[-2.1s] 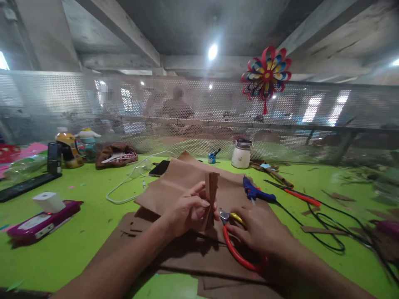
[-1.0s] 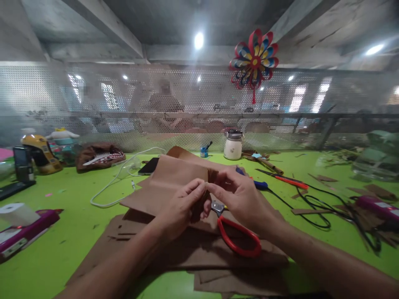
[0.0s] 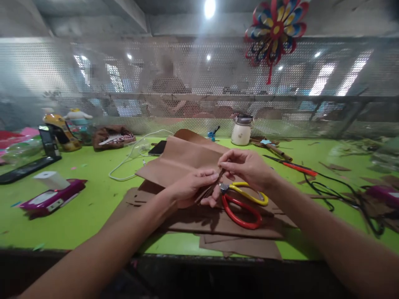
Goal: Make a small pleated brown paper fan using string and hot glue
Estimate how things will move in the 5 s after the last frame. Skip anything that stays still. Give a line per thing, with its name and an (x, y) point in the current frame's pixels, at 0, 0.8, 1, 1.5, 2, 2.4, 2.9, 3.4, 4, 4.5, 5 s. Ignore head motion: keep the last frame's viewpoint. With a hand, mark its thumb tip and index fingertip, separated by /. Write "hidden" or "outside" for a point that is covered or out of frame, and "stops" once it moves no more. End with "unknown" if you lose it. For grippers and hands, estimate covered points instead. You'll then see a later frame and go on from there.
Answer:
small pleated brown paper: (211, 186) (178, 165) (170, 163) (163, 162) (164, 160) (165, 162) (160, 159) (178, 160) (188, 176) (200, 182) (188, 178)
red and yellow scissors: (229, 194) (229, 194) (229, 195) (251, 189) (294, 174) (281, 162) (285, 165) stops
large brown paper sheet: (184, 162) (184, 162) (184, 162) (184, 162) (184, 162) (184, 162) (184, 162) (204, 187) (208, 189) (215, 191) (209, 192)
left hand: (219, 176)/(225, 182) (182, 152)/(183, 155) (178, 156)/(175, 157) (171, 159)/(169, 158) (171, 157)/(170, 156) (172, 158)/(170, 158) (166, 153)/(165, 154) (181, 166)/(179, 161) (183, 176)/(185, 177) (190, 186)/(194, 184) unknown
right hand: (222, 165)/(222, 164) (227, 189)/(225, 183) (237, 201)/(228, 188) (264, 198)/(251, 179) (302, 178)/(303, 169) (275, 160)/(277, 159) (213, 196)/(204, 196) (204, 225)/(197, 214) (223, 185)/(223, 191) (208, 164)/(208, 165) (209, 157)/(206, 158)

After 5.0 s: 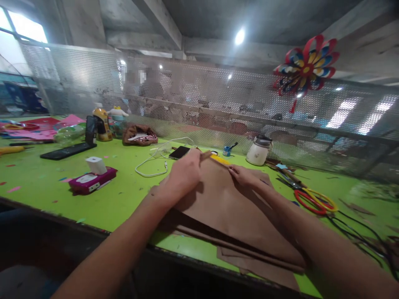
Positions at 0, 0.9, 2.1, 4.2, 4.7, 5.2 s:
small pleated brown paper: (209, 186) (191, 176) (206, 180) (203, 176) (213, 179) (228, 183)
blue hot glue gun: (283, 192) (283, 192) (276, 191) hidden (255, 174) (259, 174)
large brown paper sheet: (224, 203) (222, 203) (232, 216) stops
right hand: (229, 170)/(225, 170) (221, 174)/(221, 175) (282, 199)/(278, 194) unknown

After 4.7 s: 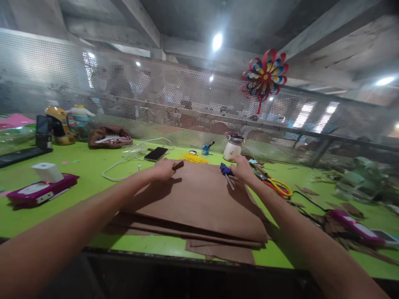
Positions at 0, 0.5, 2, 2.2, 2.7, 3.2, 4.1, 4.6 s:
small pleated brown paper: (186, 179) (197, 181) (200, 190) (199, 189) (204, 186) (205, 188) (198, 183) (196, 183)
bundle of yellow strings: (194, 158) (194, 158) (194, 158) (194, 158) (194, 158) (194, 158) (184, 157) (187, 155)
right hand: (232, 165)/(228, 162) (205, 180)/(202, 181) (207, 177)/(207, 179) (207, 177)/(205, 177) (208, 180)/(206, 179) (211, 180)/(208, 178) (187, 158)/(189, 158) (198, 139)/(199, 140)

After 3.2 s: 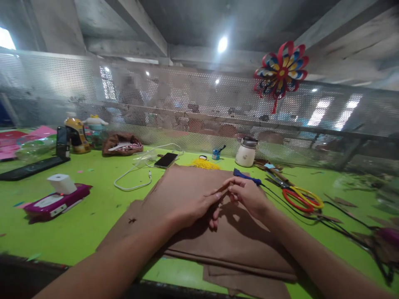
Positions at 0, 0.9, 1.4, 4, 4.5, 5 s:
small pleated brown paper: (222, 199) (213, 193) (211, 193) hidden hidden (233, 237)
bundle of yellow strings: (205, 164) (195, 162) (199, 162) hidden (206, 160) (206, 160)
left hand: (224, 193)/(231, 200) (213, 186)/(217, 197) (211, 187)/(215, 196) unknown
right hand: (227, 190)/(224, 188) (198, 163)/(200, 162) (209, 143)/(210, 144) unknown

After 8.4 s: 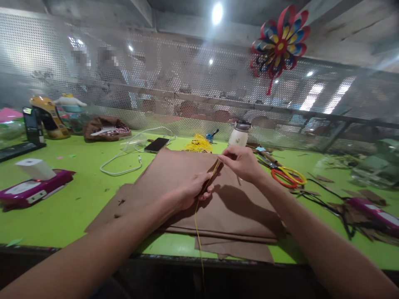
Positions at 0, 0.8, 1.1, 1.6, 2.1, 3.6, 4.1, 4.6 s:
small pleated brown paper: (210, 179) (201, 169) (198, 167) (195, 172) (194, 172) (212, 177) (202, 165) (196, 166)
single yellow string: (196, 220) (200, 210) (199, 210) (198, 213) (201, 212) (197, 214) (194, 207) (192, 209)
left hand: (214, 173)/(221, 175) (203, 162)/(208, 168) (198, 160)/(205, 165) (196, 165)/(201, 166) (193, 165)/(197, 164) (217, 176)/(221, 179) (204, 169)/(208, 168) (197, 170)/(200, 170)

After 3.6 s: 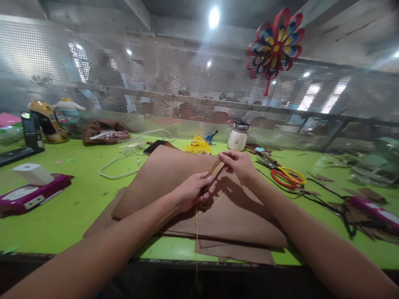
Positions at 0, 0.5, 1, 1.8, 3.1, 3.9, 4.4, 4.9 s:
small pleated brown paper: (212, 179) (201, 166) (195, 168) (198, 171) (202, 173) stops
blue hot glue gun: (234, 162) (234, 162) (234, 163) (231, 168) (234, 165) (234, 164) (239, 160) (243, 157)
left hand: (216, 178)/(220, 181) (203, 170)/(207, 170) (197, 172)/(200, 171) (202, 173)/(204, 176) (203, 177)/(207, 177) stops
right hand: (220, 156)/(218, 158) (243, 155)/(242, 158) unknown

